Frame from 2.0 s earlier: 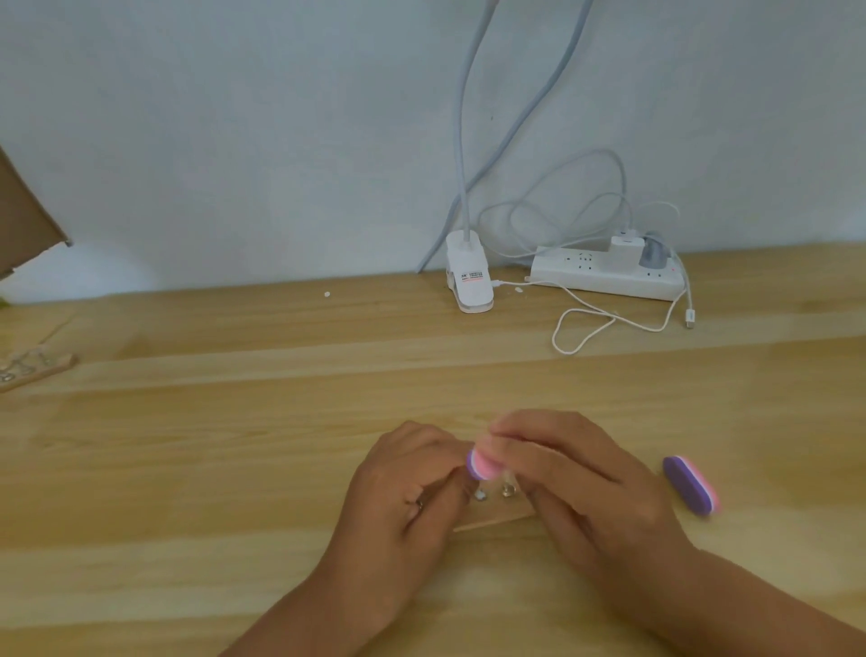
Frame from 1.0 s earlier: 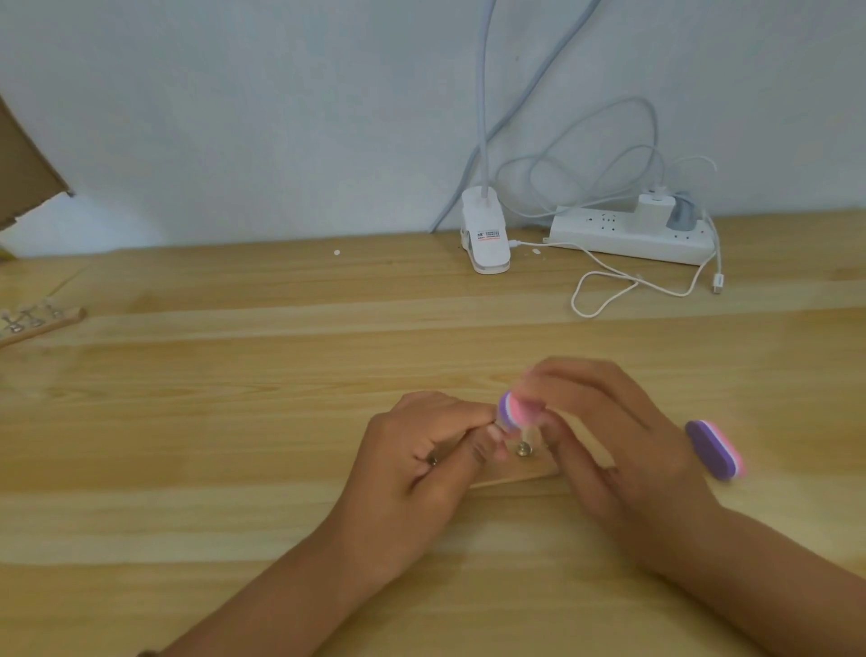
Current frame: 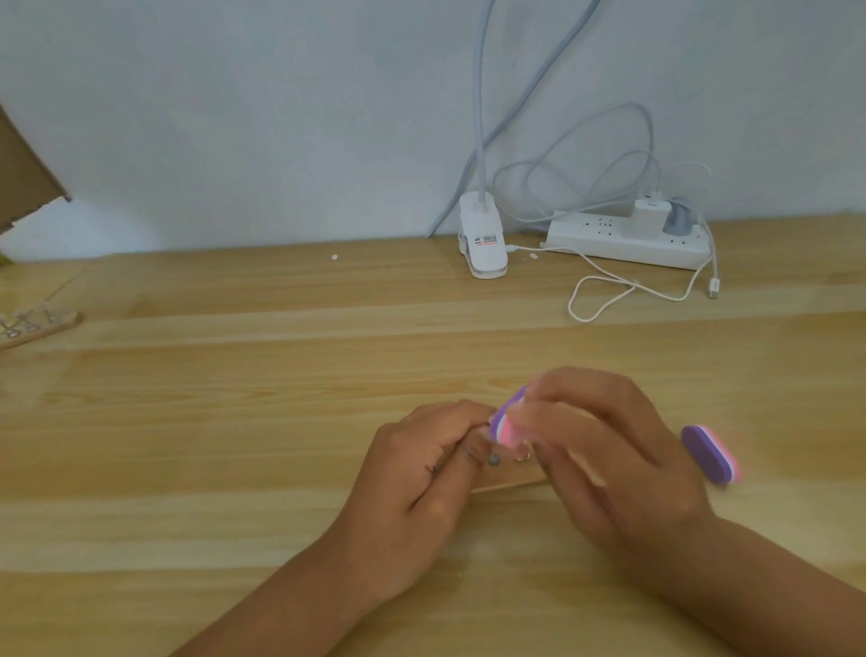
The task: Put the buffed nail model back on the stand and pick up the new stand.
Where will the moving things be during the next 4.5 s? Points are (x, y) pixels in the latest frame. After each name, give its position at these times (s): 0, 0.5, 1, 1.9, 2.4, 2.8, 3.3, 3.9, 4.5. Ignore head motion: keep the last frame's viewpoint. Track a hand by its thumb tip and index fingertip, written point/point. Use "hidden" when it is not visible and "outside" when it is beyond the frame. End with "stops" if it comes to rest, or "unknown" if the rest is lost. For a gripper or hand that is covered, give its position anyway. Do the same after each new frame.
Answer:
pink and purple nail buffer: (511, 420) (532, 407) (510, 428) (505, 439) (530, 398) (507, 426) (496, 448) (510, 420) (502, 444)
left hand: (492, 419)/(521, 438) (480, 413)/(507, 458) (488, 421)/(506, 464) (499, 432)/(521, 442) (499, 433)/(511, 438) (506, 435)/(508, 442) (497, 433)/(510, 434) (503, 432)/(509, 432) (495, 430)/(510, 432)
right hand: (537, 411)/(516, 394) (559, 404)/(537, 374) (538, 411)/(498, 411) (538, 421)/(499, 413) (547, 405)/(532, 371) (541, 416)/(505, 394) (526, 423)/(486, 431) (541, 414)/(504, 402) (535, 426)/(504, 417)

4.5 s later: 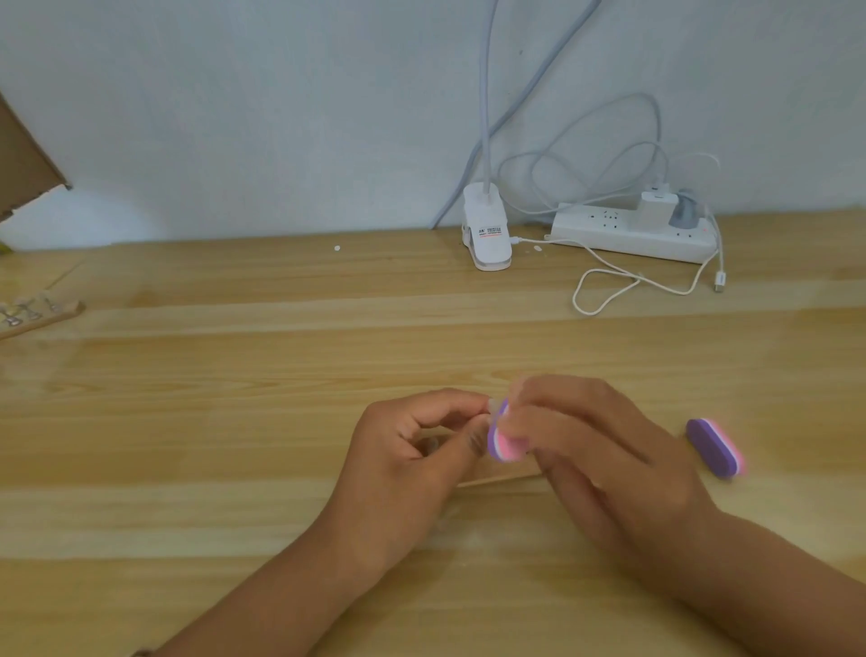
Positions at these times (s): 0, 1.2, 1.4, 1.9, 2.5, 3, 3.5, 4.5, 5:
pink and purple nail buffer: (506, 435) (500, 444) (503, 445) (514, 426) (500, 444) (520, 413) (549, 371) (555, 359) (569, 355)
artificial nail on metal holder: (491, 409) hidden hidden hidden hidden (493, 407) (500, 414) (503, 446) (503, 446)
artificial nail on metal holder: (527, 441) (527, 441) (527, 441) (527, 441) (527, 441) (527, 441) (527, 441) (529, 436) (518, 422)
left hand: (500, 421)/(515, 423) (506, 430)/(511, 419) (516, 433)/(520, 423) (513, 428)/(515, 426) (509, 423)/(511, 424) (489, 417)/(506, 408) (502, 422)/(517, 433) (533, 446)/(539, 424) (527, 422)/(534, 414)
right hand: (540, 417)/(509, 407) (539, 422)/(497, 412) (541, 419)/(499, 411) (543, 418)/(505, 399) (541, 425)/(500, 414) (542, 412)/(515, 389) (566, 381)/(544, 355) (564, 374)/(549, 348) (574, 371)/(566, 333)

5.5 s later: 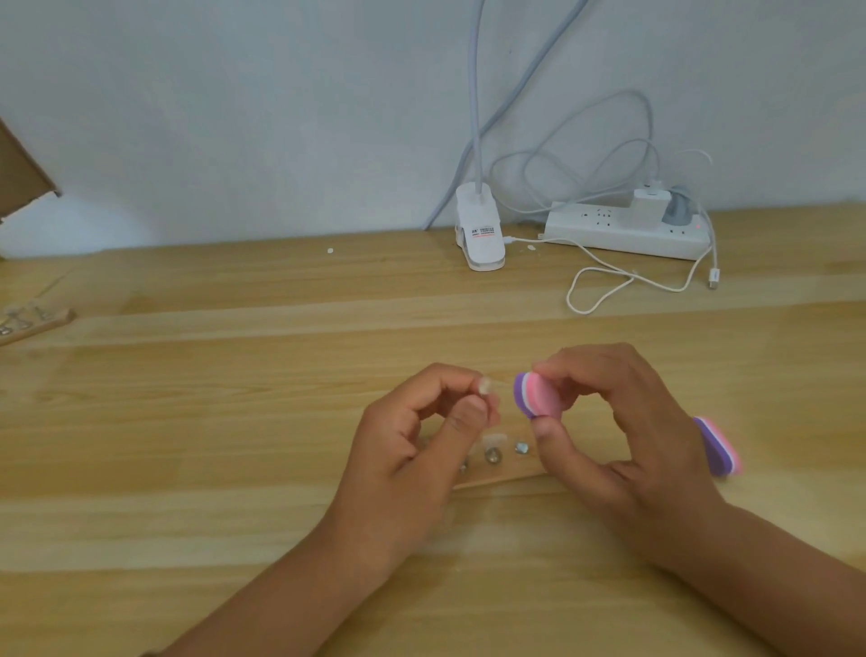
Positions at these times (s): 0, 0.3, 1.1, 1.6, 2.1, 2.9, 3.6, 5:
pink and purple nail buffer: (537, 396) (526, 414) (517, 395) (504, 412) (518, 386) (532, 386) (516, 398) (512, 397)
artificial nail on metal holder: (484, 390) (484, 393) (485, 400) (489, 403) (494, 406) (491, 403) (489, 404) (485, 407)
left hand: (484, 399)/(501, 407) (506, 410)/(521, 415) (482, 398)/(503, 428) (491, 402)/(512, 411) (487, 408)/(499, 408) stops
right hand: (541, 413)/(536, 371) (531, 415)/(529, 382) (540, 397)/(513, 365) (532, 406)/(503, 377) (540, 391)/(516, 353) (541, 398)/(525, 361) (536, 405)/(507, 369) (532, 397)/(514, 366)

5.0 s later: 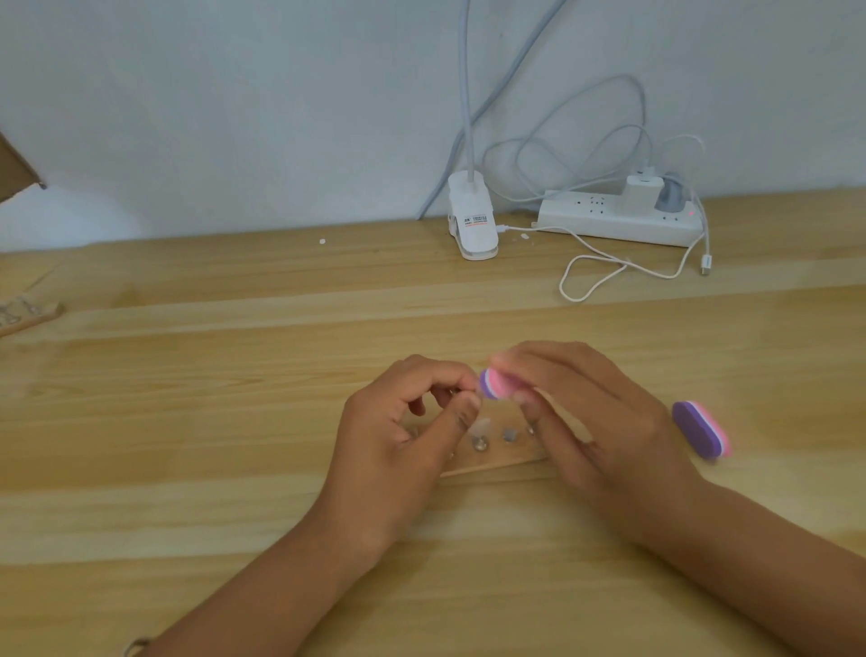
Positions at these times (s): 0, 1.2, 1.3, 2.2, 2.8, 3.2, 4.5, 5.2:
pink and purple nail buffer: (503, 383) (502, 387) (498, 392) (523, 367) (500, 401) (511, 383) (510, 389) (492, 413)
left hand: (483, 397)/(490, 392) (494, 401)/(502, 392) (495, 402)/(503, 393) (480, 401)/(495, 400) (482, 396)/(496, 385) (482, 394)/(500, 393) (479, 395)/(506, 416) (480, 388)/(501, 427)
right hand: (524, 383)/(505, 352) (526, 388)/(497, 356) (525, 392)/(494, 359) (544, 370)/(521, 342) (528, 394)/(503, 362) (533, 388)/(514, 354) (532, 391)/(508, 364) (522, 401)/(493, 372)

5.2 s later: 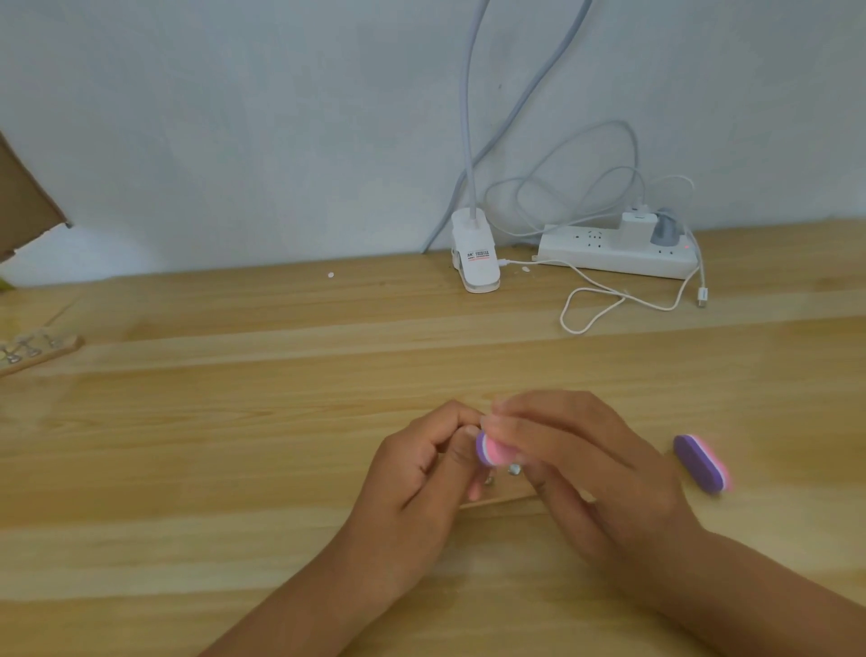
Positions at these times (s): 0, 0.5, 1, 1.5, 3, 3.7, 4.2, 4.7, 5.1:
pink and purple nail buffer: (497, 448) (501, 437) (495, 451) (504, 431) (495, 432) (489, 452) (502, 435) (490, 449) (506, 430)
artificial nail on metal holder: (484, 423) (482, 422) (484, 421) hidden hidden hidden (477, 454) (477, 448) (477, 443)
left hand: (484, 424)/(505, 462) (478, 421)/(510, 452) (481, 423)/(513, 452) (492, 427)/(512, 438) (497, 432)/(502, 423) (495, 437)/(498, 423) (495, 439)/(497, 432) (503, 439)/(501, 432) (484, 434)/(497, 426)
right hand: (525, 436)/(497, 408) (526, 434)/(498, 406) (524, 439)/(493, 413) (534, 428)/(502, 398) (528, 430)/(500, 396) (525, 436)/(487, 411) (532, 431)/(498, 402) (526, 433)/(488, 423) (535, 422)/(502, 405)

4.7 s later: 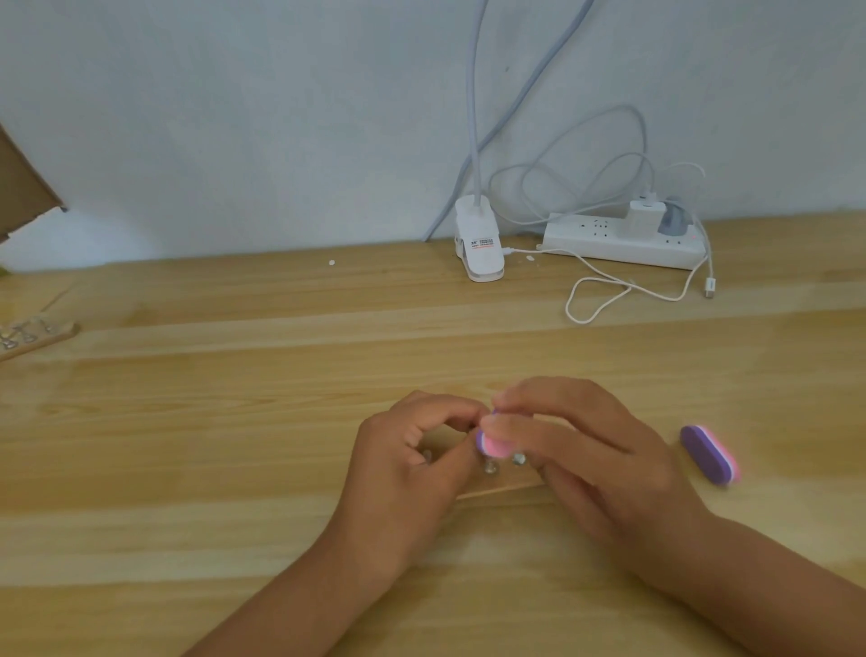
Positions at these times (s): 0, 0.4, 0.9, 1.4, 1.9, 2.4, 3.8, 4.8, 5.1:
pink and purple nail buffer: (495, 439) (512, 419) (501, 425) (491, 444) (503, 435) (523, 402) (495, 428) (534, 382) (506, 415)
artificial nail on metal holder: (483, 437) (483, 433) (480, 444) (485, 426) (490, 409) (493, 412) hidden (494, 419) hidden
left hand: (510, 428)/(507, 421) (490, 424)/(504, 416) (501, 423)/(504, 420) (496, 428)/(505, 425) (493, 417)/(504, 417) (491, 419)/(497, 418) (498, 430)/(494, 411) (488, 424)/(495, 415) (493, 422)/(494, 405)
right hand: (532, 423)/(494, 413) (542, 411)/(508, 394) (531, 423)/(504, 392) (524, 432)/(497, 405) (529, 427)/(507, 397) (537, 407)/(522, 377) (523, 420)/(500, 391) (544, 398)/(530, 366) (521, 424)/(506, 384)

